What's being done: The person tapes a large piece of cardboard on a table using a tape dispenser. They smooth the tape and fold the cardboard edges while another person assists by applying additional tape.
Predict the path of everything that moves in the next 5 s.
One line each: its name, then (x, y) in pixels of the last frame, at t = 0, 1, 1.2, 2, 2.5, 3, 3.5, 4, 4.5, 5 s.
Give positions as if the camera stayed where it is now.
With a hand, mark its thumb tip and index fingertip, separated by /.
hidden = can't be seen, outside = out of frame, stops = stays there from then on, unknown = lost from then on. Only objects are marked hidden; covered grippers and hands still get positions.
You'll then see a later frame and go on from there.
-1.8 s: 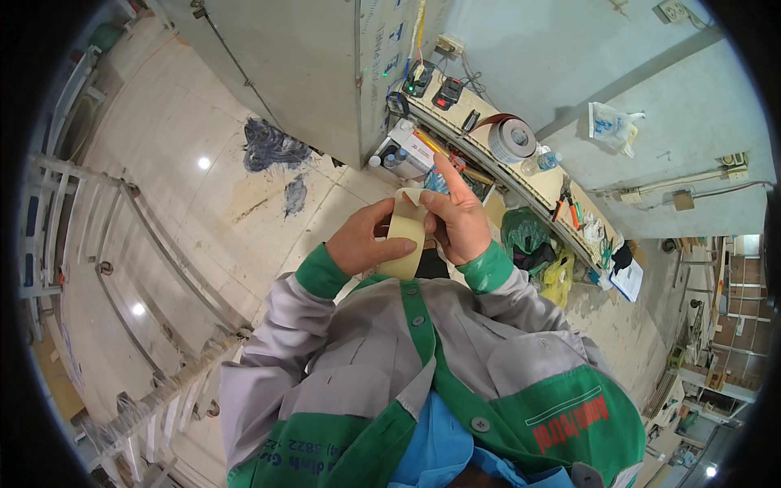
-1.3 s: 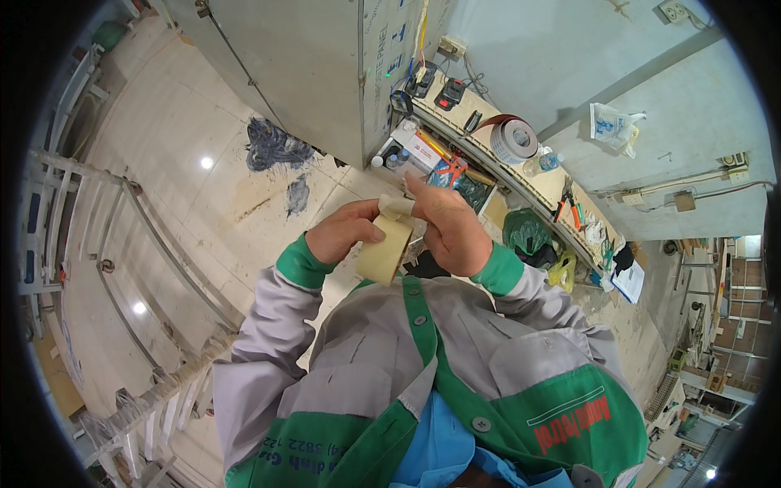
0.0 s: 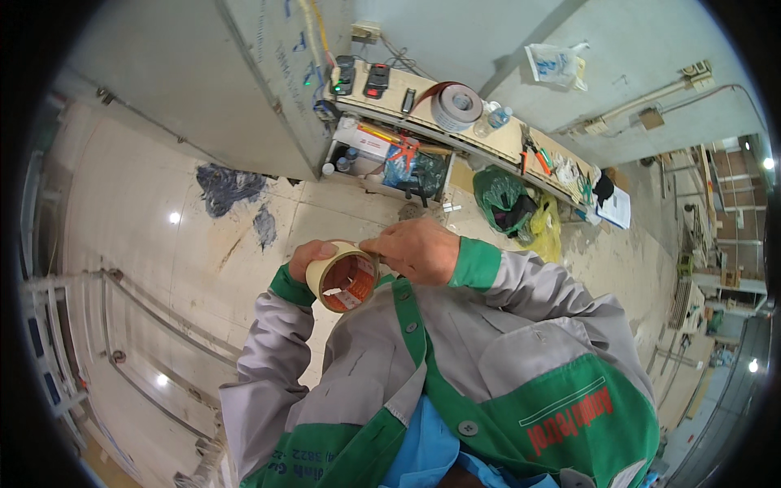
cream masking tape roll: (343, 277) (460, 94) (462, 97) (509, 118) (509, 118) hidden hidden hidden hidden hidden
left hand: (332, 252)/(374, 260) (462, 108)/(457, 85) (459, 104)/(460, 83) (618, 254)/(614, 259) (634, 318)/(625, 320) (652, 338)/(644, 345) (682, 316)/(675, 319) (697, 276)/(690, 284) (705, 268)/(705, 274) (709, 240)/(706, 244)
right hand: (390, 259)/(367, 244) (549, 195)/(532, 197) (569, 203)/(549, 191) (638, 282)/(631, 269) (641, 329)/(640, 327) (650, 344)/(658, 344) (683, 322)/(683, 319) (698, 283)/(698, 277) (708, 274)/(708, 273) (712, 244)/(712, 240)

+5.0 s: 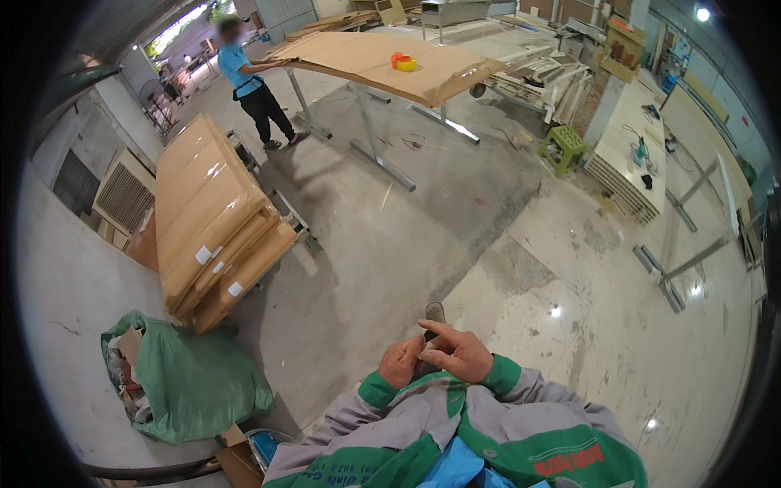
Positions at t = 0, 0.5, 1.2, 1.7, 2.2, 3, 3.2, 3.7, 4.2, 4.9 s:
orange dispenser with yellow tape: (403, 62) (403, 62) (403, 62) (403, 62) (403, 62) (401, 67) (405, 66) (419, 56) stops
large corrugated cardboard wrap: (383, 63) (383, 63) (411, 79) (421, 94) (436, 100) (411, 82) (401, 80) (394, 76) (406, 90) (423, 87)
left hand: (419, 337)/(427, 358) (468, 156)/(461, 160) (440, 112)/(431, 108) (445, 103)/(437, 102) (463, 91)/(445, 97) (436, 90)/(422, 98) (426, 106)/(414, 118) (424, 113)/(419, 125) (415, 119)/(418, 116) (438, 84)/(429, 87)
right hand: (429, 358)/(423, 323) (494, 165)/(494, 161) (488, 74)/(493, 72) (485, 80)/(480, 79) (483, 74)/(479, 74) (411, 78)/(403, 72) (415, 75)/(409, 69) (432, 67)/(426, 55) (433, 90)/(426, 81) (420, 87)/(408, 78)

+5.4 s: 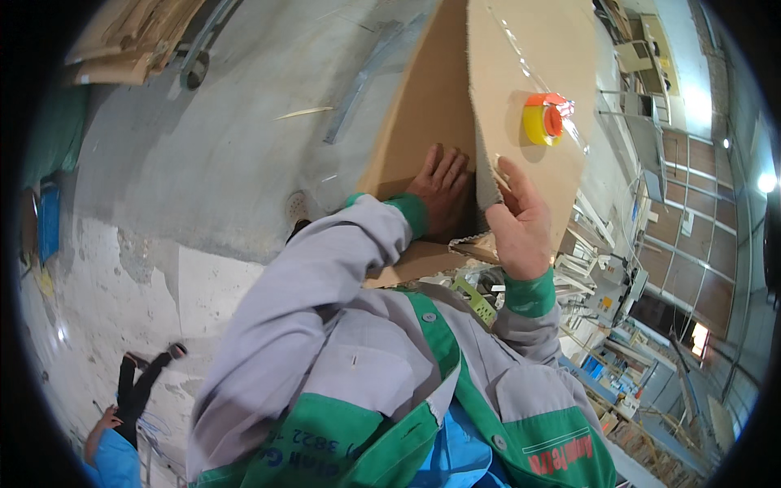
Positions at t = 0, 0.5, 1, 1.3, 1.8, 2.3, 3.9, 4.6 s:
large corrugated cardboard wrap: (488, 134) (509, 114) (539, 89) (541, 83) (538, 79) (533, 154) (532, 110) (538, 108)
left hand: (460, 212)/(464, 170) (473, 181)/(469, 151) (477, 181)/(467, 141) (455, 167)/(447, 138) (461, 166)/(452, 136) (392, 104)/(381, 91) (326, 64)/(302, 72) (327, 60)/(301, 72)
right hand: (493, 206)/(504, 158) (506, 212)/(513, 168) (519, 215)/(524, 176) (516, 213)/(520, 174) (526, 215)/(526, 181) (519, 212)/(521, 179) (489, 217)/(496, 189) (490, 214)/(493, 190)

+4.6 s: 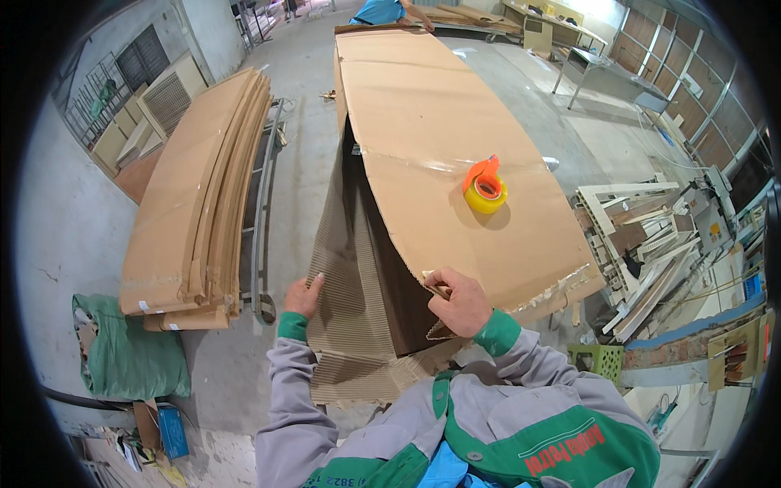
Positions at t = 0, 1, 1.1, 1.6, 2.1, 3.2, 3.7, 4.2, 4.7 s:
large corrugated cardboard wrap: (437, 207) (433, 206) (432, 207) (415, 208) (417, 259) (427, 292) (428, 295) (428, 277) (440, 232)
left hand: (321, 275)/(316, 288) (313, 280)/(311, 291) (311, 281)/(311, 291) (301, 291)/(307, 298) (318, 289)/(320, 302) (372, 350)/(387, 337) (390, 358)/(403, 341) (392, 354)/(405, 337) (387, 321)/(399, 311)
right hand: (436, 300)/(432, 284) (444, 293)/(439, 276) (443, 294)/(438, 276) (428, 296)/(423, 280) (401, 317)/(404, 290) (413, 356)/(402, 316) (411, 352)/(397, 312) (408, 355)/(394, 323) (410, 350)/(396, 329)

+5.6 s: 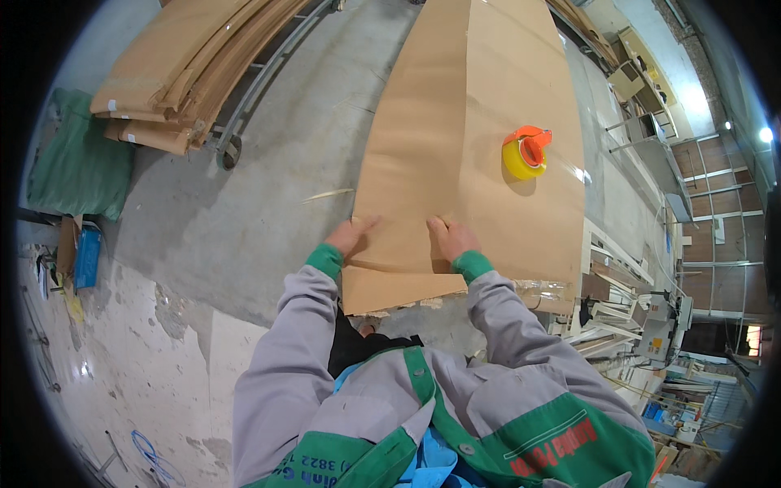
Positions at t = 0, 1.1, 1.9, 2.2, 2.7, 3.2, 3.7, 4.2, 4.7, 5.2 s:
large corrugated cardboard wrap: (470, 159) (475, 115) (462, 187) (441, 177) (391, 197) (383, 197) (382, 206) (389, 206) (421, 189) (425, 184)
left hand: (384, 229)/(384, 221) (359, 206)/(365, 221) (339, 223)/(369, 225) (340, 253)/(364, 232) (366, 267)/(381, 242) (372, 271)/(380, 257) (371, 271)/(378, 269) (373, 271)/(373, 235) (379, 237)/(372, 231) (368, 235)/(365, 231)
right hand: (429, 218)/(442, 227) (400, 122)/(429, 105) (389, 242)/(402, 185) (402, 229)/(407, 183) (410, 229)/(419, 179) (416, 222)/(428, 176) (413, 226)/(425, 177) (406, 229)/(419, 177) (439, 201)/(430, 180) (396, 291)/(378, 256)

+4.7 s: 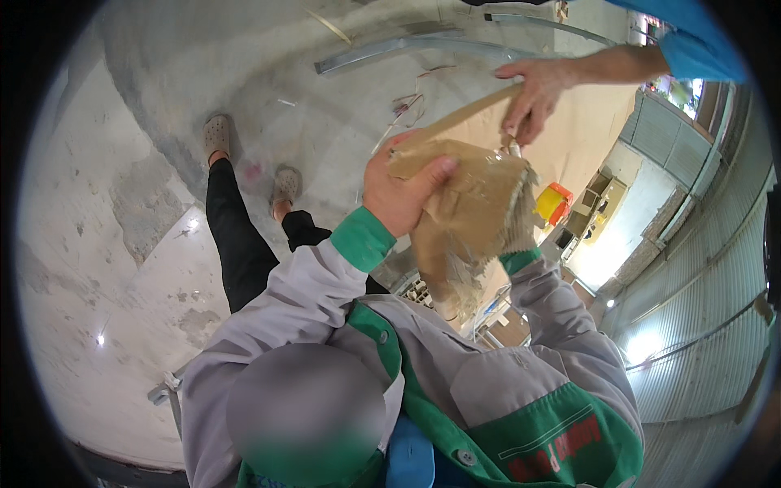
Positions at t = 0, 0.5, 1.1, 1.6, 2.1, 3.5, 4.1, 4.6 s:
large corrugated cardboard wrap: (519, 165) (550, 182) (524, 188) (526, 172) (556, 172) (544, 243) (519, 241) (507, 209)
left hand: (453, 165)/(431, 137) (436, 144)/(418, 126) (404, 178)/(405, 179) (405, 161)/(397, 132) (413, 121)/(424, 138) (396, 101)/(352, 75) (394, 323)/(437, 244) outside
right hand: (492, 176)/(501, 150) (467, 283)/(502, 229) (446, 187)/(482, 143) (431, 180)/(482, 133) (499, 215)/(518, 184) (521, 246)/(511, 223) (427, 309)/(430, 289) (437, 241)/(435, 207)

